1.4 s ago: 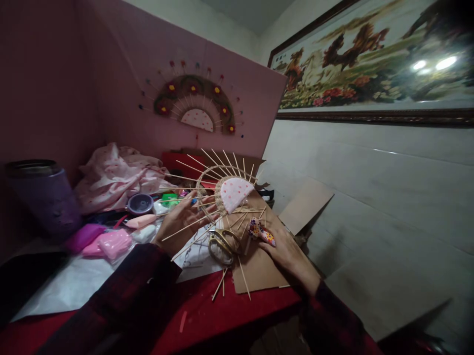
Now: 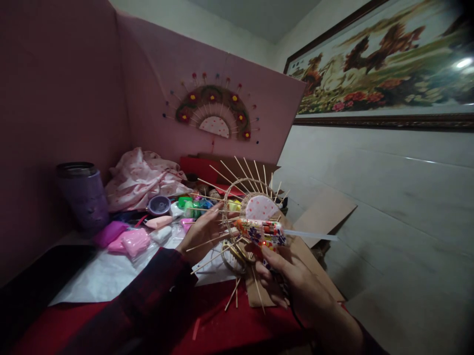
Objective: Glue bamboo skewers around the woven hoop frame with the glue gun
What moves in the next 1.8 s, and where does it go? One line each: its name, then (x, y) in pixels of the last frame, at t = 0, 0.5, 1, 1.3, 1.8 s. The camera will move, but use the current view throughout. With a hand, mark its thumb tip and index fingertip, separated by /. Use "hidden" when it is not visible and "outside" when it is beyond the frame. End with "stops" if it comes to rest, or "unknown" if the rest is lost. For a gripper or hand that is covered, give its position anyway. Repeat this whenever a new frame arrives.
floral-patterned hot glue gun: (262, 234) (255, 228) stops
right hand: (261, 246)/(262, 268) (254, 235)/(254, 260) (253, 234)/(250, 256) stops

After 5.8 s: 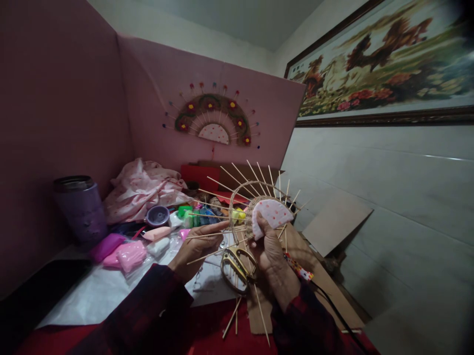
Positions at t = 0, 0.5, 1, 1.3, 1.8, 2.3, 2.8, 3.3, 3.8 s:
semicircular woven hoop frame with bamboo skewers: (262, 204) (263, 203) (264, 205) (266, 205) (276, 206) (280, 205) (285, 203) (282, 203) (275, 204)
left hand: (224, 239)/(229, 223) (220, 241)/(228, 224) (223, 242)/(230, 225) (229, 239)/(233, 227) (218, 227)/(227, 235) (205, 209)/(214, 218) (216, 226)/(221, 224) (232, 246)/(240, 244) (221, 232)/(224, 232)

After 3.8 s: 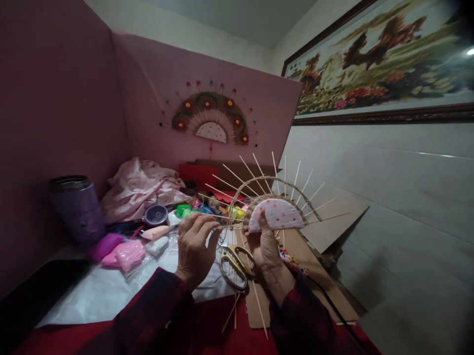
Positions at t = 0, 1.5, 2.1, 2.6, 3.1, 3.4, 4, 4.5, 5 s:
semicircular woven hoop frame with bamboo skewers: (273, 201) (260, 203) (274, 204) (268, 204) (267, 204) stops
left hand: (220, 230)/(222, 230) (214, 226)/(216, 228) (219, 231)/(216, 238) (224, 229)/(224, 236) (229, 231)/(229, 237) (229, 232)/(229, 237) (227, 230)/(226, 235) stops
right hand: (260, 213)/(260, 211) (246, 223)/(248, 218) (270, 210)/(260, 215) (261, 214)/(256, 219) (262, 215)/(255, 222) (264, 214)/(254, 222) (263, 214)/(253, 223) (261, 215)/(253, 219) (262, 215)/(251, 227)

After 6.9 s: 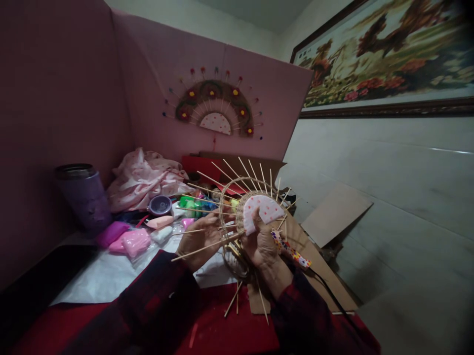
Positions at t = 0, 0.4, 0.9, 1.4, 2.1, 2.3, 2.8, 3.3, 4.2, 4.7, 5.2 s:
semicircular woven hoop frame with bamboo skewers: (253, 203) (247, 205) (237, 199) (236, 199) (242, 204) stops
floral-patterned hot glue gun: (287, 247) (287, 247) (280, 246) (292, 236) (251, 262) (251, 261) stops
left hand: (218, 219)/(230, 205) (220, 213)/(230, 203) (215, 208)/(221, 195) (214, 209)/(219, 195) (219, 213)/(226, 199) stops
right hand: (257, 206)/(246, 206) (247, 209)/(239, 206) (289, 252)/(283, 244) (288, 247)/(290, 249) (243, 282)/(251, 304) (243, 281)/(249, 296) (242, 280)/(247, 293) (242, 279)/(249, 295) (242, 277)/(247, 290) (243, 277)/(250, 296) (242, 278)/(248, 290)

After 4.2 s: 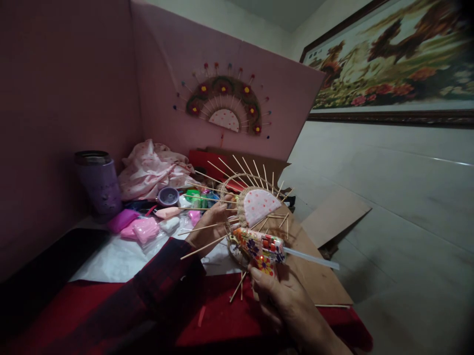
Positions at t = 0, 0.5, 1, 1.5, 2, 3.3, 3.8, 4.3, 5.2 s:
semicircular woven hoop frame with bamboo skewers: (251, 200) (252, 200) (251, 200) (249, 199) (247, 193) (288, 190) stops
floral-patterned hot glue gun: (262, 248) (264, 248) (263, 248) (307, 235) (281, 234) (300, 246) stops
left hand: (228, 206)/(235, 195) (229, 206)/(235, 195) (229, 206)/(235, 196) (226, 203)/(234, 194) (222, 199)/(230, 188) (241, 216)/(242, 212) (243, 214)/(241, 219) stops
right hand: (251, 265)/(254, 277) (252, 265)/(257, 283) (252, 265)/(256, 277) (287, 245)/(286, 264) (288, 242)/(281, 230) (282, 198)/(272, 208) (280, 199)/(272, 208) (280, 199)/(271, 211) (281, 198)/(270, 211)

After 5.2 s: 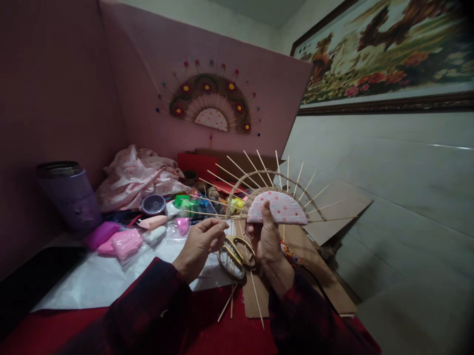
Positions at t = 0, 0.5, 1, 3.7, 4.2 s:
semicircular woven hoop frame with bamboo skewers: (273, 194) (270, 194) (262, 198) (255, 201) (259, 201)
left hand: (228, 223)/(227, 230) (228, 223)/(227, 230) (224, 220)/(223, 224) (220, 236)/(225, 231) (219, 223)/(217, 209)
right hand: (269, 201)/(259, 215) (267, 202)/(257, 215) (260, 205)/(255, 217) unknown

